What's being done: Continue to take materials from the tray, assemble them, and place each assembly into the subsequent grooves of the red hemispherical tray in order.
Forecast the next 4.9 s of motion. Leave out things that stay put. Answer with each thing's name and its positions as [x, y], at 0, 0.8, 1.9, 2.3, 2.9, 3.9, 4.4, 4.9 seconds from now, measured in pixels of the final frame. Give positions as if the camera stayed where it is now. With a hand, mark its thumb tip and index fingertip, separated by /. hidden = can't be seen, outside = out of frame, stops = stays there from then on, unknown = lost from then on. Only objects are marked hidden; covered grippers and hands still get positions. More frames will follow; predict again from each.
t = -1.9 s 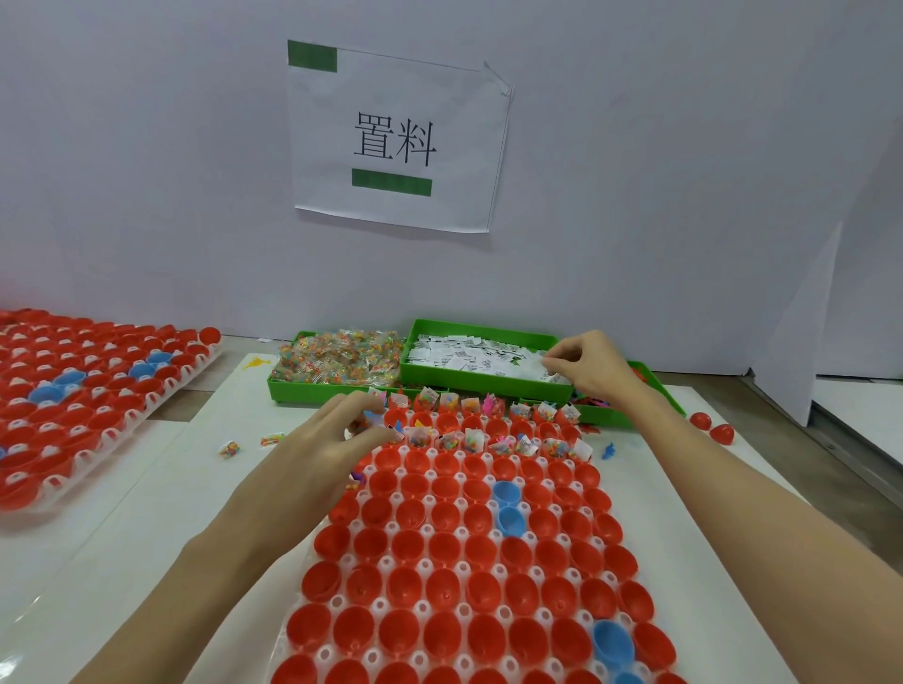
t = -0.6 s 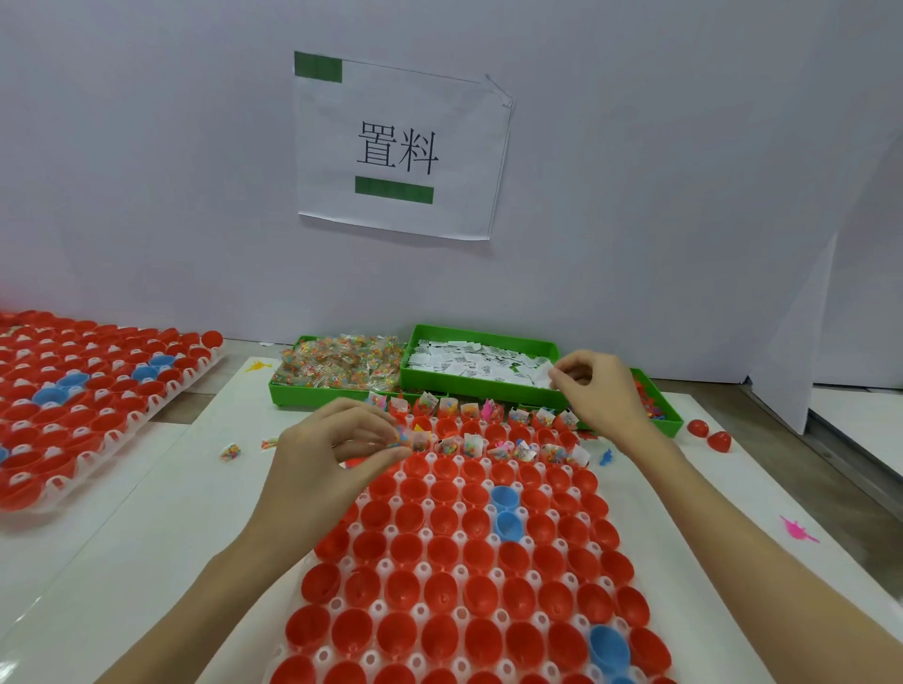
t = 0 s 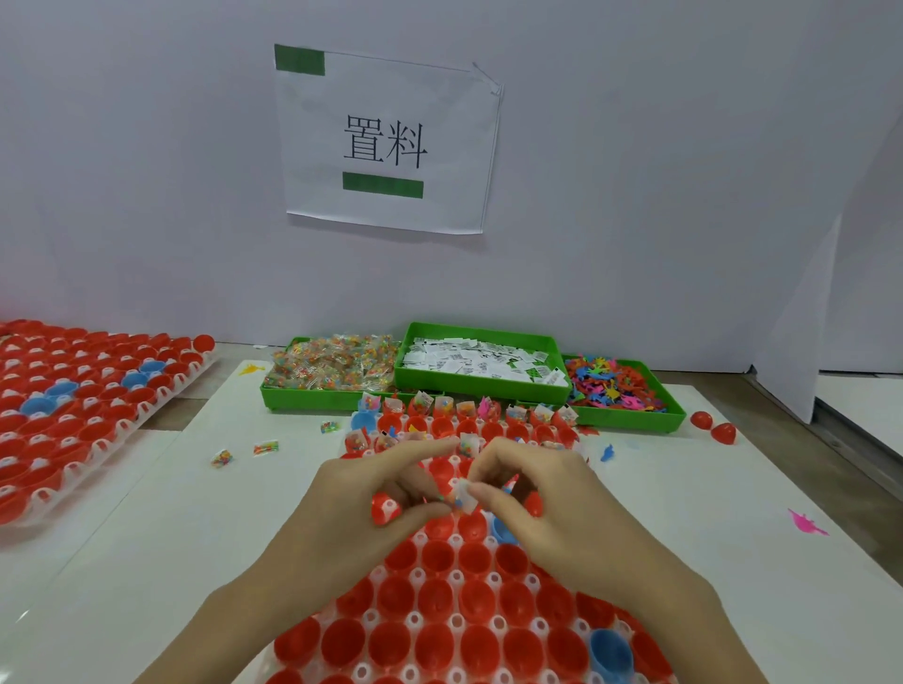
small clear candy packet: [454, 499] [464, 516] [429, 492] [427, 488] [415, 479] [428, 483] [414, 471] [366, 478]
folded white paper slip: [463, 492] [452, 498] [422, 484] [420, 483] [411, 467] [426, 472] [420, 462] [369, 471]
small blue plastic toy: hidden hidden hidden hidden hidden [433, 461] [429, 453] [374, 466]
left hand: [443, 507]/[461, 442] [455, 518]/[450, 493] [416, 495]/[434, 476] [416, 486]/[432, 446] [412, 483]/[412, 450] [417, 471]/[418, 461] [398, 441]/[404, 433] [372, 531]/[375, 525]
right hand: [470, 485]/[471, 500] [464, 502]/[440, 488] [599, 401]/[590, 386] [604, 388]/[601, 384] [613, 365]/[614, 362] [438, 460]/[430, 459] [419, 471]/[422, 458] [366, 479]/[376, 466]

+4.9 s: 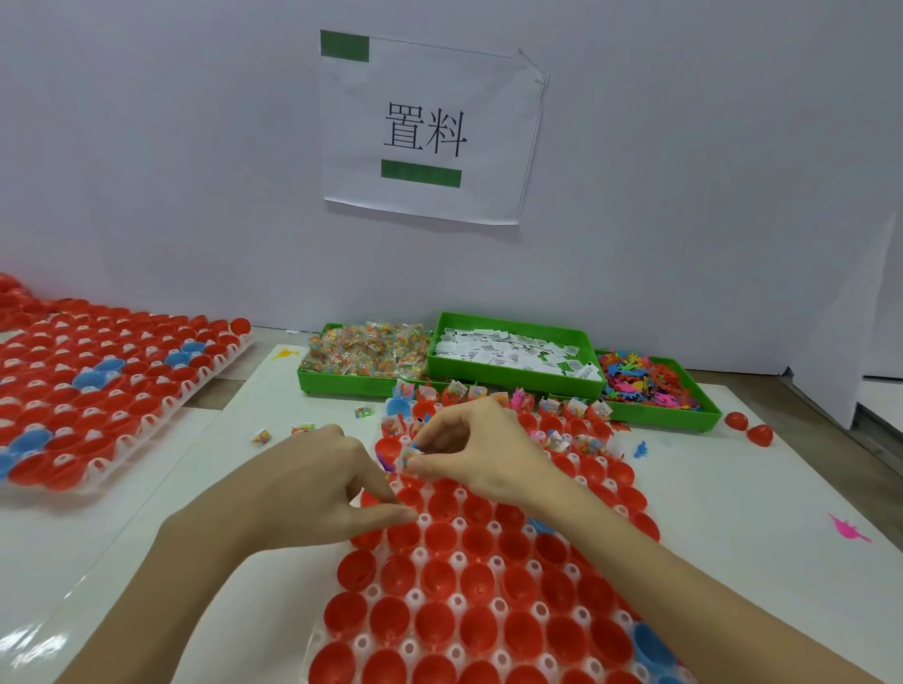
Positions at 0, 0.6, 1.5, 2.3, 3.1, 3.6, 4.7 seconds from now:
small clear candy packet: hidden hidden hidden hidden hidden [368, 348] [456, 424]
left hand: [421, 511]/[418, 507] [426, 513]/[428, 504] [425, 509]/[428, 504] [346, 397]/[349, 380] [367, 364]/[375, 358] [369, 370]/[363, 357] [451, 427]/[439, 421]
right hand: [408, 462]/[417, 450] [414, 463]/[413, 459] [406, 438]/[407, 448] [568, 399]/[547, 430] [584, 392]/[561, 422] [582, 396]/[560, 425] [586, 366]/[588, 359]

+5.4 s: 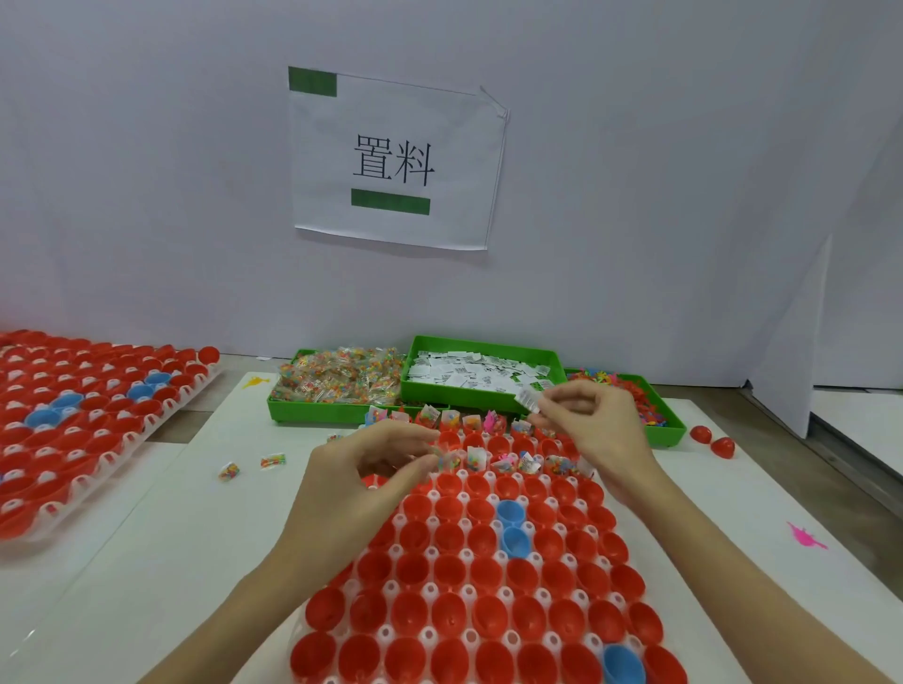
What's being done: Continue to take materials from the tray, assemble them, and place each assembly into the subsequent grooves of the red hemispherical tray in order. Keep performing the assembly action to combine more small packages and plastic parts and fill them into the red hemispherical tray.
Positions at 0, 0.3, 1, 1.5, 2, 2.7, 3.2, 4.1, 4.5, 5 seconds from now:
small clear candy packet: [442, 460] [469, 485] [443, 468] [430, 458] [431, 457] [431, 460] [425, 470] [414, 507] stops
folded white paper slip: [529, 399] [473, 469] [447, 463] [432, 454] [433, 451] hidden hidden [411, 503] stops
small green plastic toy: hidden hidden hidden hidden [585, 395] [431, 453] [433, 461] [430, 480] [428, 487] [427, 493]
left hand: [436, 463]/[437, 440] [470, 484]/[466, 468] [443, 467]/[448, 452] [428, 457]/[431, 443] [429, 458]/[433, 442] [425, 464]/[427, 448] [430, 480]/[418, 469] [414, 566]/[427, 548] [408, 568]/[427, 548] [403, 566]/[425, 546]
right hand: [536, 402]/[541, 396] [485, 485]/[480, 478] [601, 397]/[587, 393] [581, 411]/[583, 407] [589, 386]/[590, 384] [437, 443]/[429, 442] [432, 467]/[427, 456] [417, 493]/[410, 488] [412, 504]/[414, 482] [410, 506]/[416, 494]

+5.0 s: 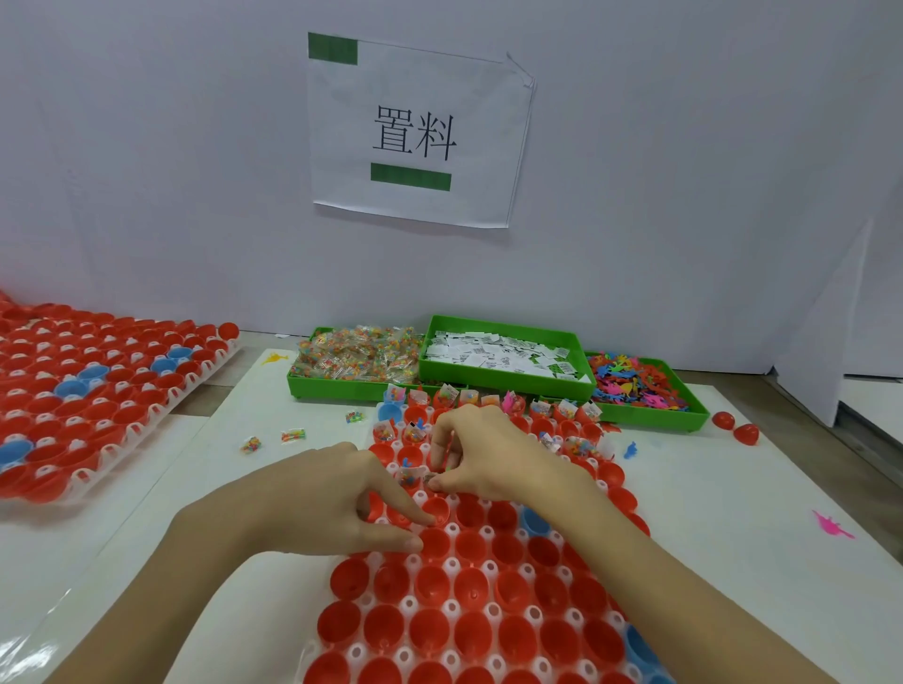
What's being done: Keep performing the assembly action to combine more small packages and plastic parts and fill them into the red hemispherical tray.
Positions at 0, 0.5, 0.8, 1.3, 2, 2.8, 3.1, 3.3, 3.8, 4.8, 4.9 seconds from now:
small clear candy packet: hidden hidden hidden hidden [372, 339] [427, 398] [454, 425] [447, 432] [429, 412] [443, 426] [451, 433]
folded white paper slip: hidden hidden hidden hidden hidden hidden hidden hidden hidden [511, 373] [489, 411]
left hand: [426, 538]/[446, 520] [424, 509]/[443, 500] [410, 429]/[413, 441] [359, 364]/[389, 346] [357, 350]/[375, 332] [422, 402]/[420, 420] [441, 432]/[452, 422] [440, 443]/[449, 421] [423, 426]/[432, 414] [431, 429]/[433, 425] [442, 436]/[442, 432]
right hand: [429, 482]/[436, 469] [508, 421]/[495, 441] [544, 425]/[526, 444] [548, 427]/[534, 446] [551, 422]/[536, 443] [554, 422]/[538, 441] [570, 404]/[552, 400] [564, 365]/[544, 350] [533, 375]/[541, 371] [520, 377]/[517, 366] [502, 414]/[497, 403]

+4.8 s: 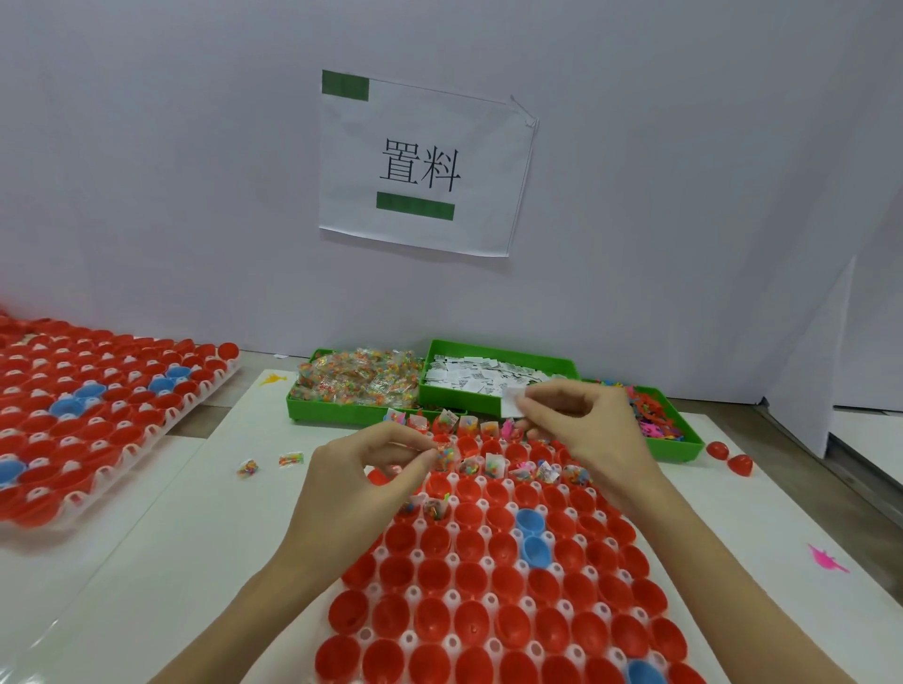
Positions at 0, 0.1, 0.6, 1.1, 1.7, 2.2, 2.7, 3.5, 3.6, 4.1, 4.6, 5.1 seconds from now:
small clear candy packet: [446, 454] [454, 462] [477, 488] [467, 488] [455, 483] [454, 482] [469, 496] [473, 511] stops
folded white paper slip: [512, 402] [491, 439] [478, 483] [474, 489] [462, 483] [460, 482] [475, 497] [469, 504] stops
small red plastic toy: hidden hidden hidden hidden hidden [601, 389] [465, 484] hidden hidden hidden hidden hidden
left hand: [434, 457]/[436, 454] [445, 465]/[445, 461] [468, 486]/[468, 458] [469, 493]/[469, 479] [453, 485]/[458, 473] [456, 487]/[458, 476] [468, 503]/[465, 476] [488, 564]/[486, 554] [483, 567]/[487, 550] [478, 566]/[491, 546] [476, 564]/[490, 543] [474, 559]/[490, 539]
right hand: [522, 406]/[519, 395] [504, 443]/[499, 432] [485, 492]/[478, 489] [582, 414]/[566, 412] [584, 417]/[600, 417] [601, 389]/[609, 382] [480, 483]/[473, 478] [472, 499]/[479, 493] [472, 498]/[479, 495] [466, 496]/[468, 497] [466, 499]/[465, 484] [458, 509]/[460, 505]

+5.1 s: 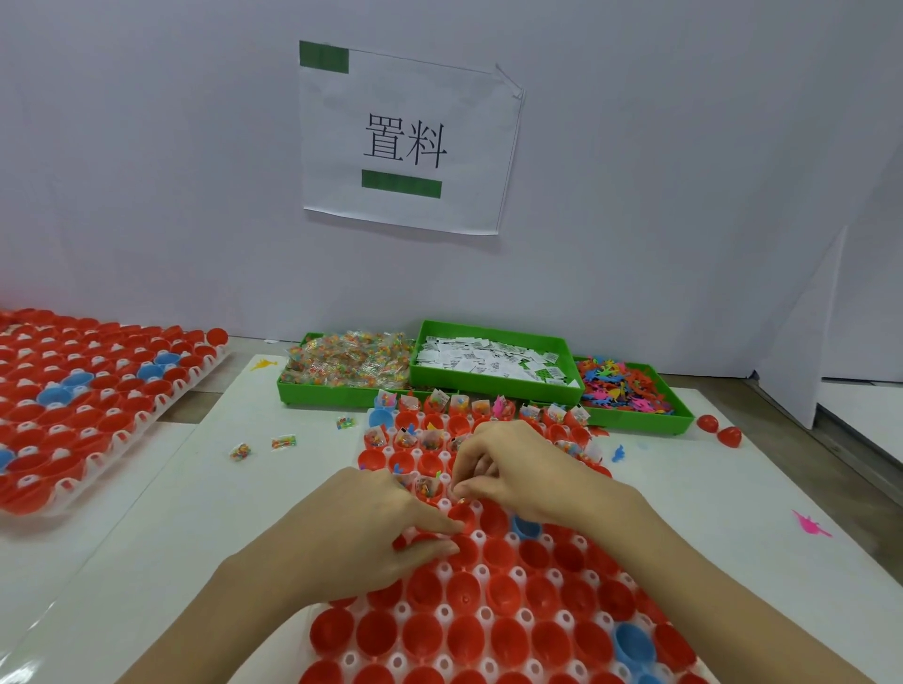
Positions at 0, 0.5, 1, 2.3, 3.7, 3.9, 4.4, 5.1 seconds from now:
small clear candy packet: hidden hidden hidden [366, 374] [415, 448] [411, 445] [436, 443] [458, 483]
folded white paper slip: hidden hidden hidden hidden hidden hidden [516, 406] [466, 487]
left hand: [464, 533]/[481, 514] [461, 533]/[479, 515] [463, 534]/[481, 508] [361, 391]/[362, 376] [409, 458]/[407, 448] [406, 457]/[402, 449] [431, 464]/[423, 443] [459, 497]/[465, 477]
right hand: [449, 486]/[452, 482] [459, 483]/[454, 477] [460, 447]/[471, 478] [559, 432]/[543, 441] [573, 375]/[575, 378] [588, 370]/[582, 370] [522, 401]/[513, 392] [470, 479]/[459, 479]

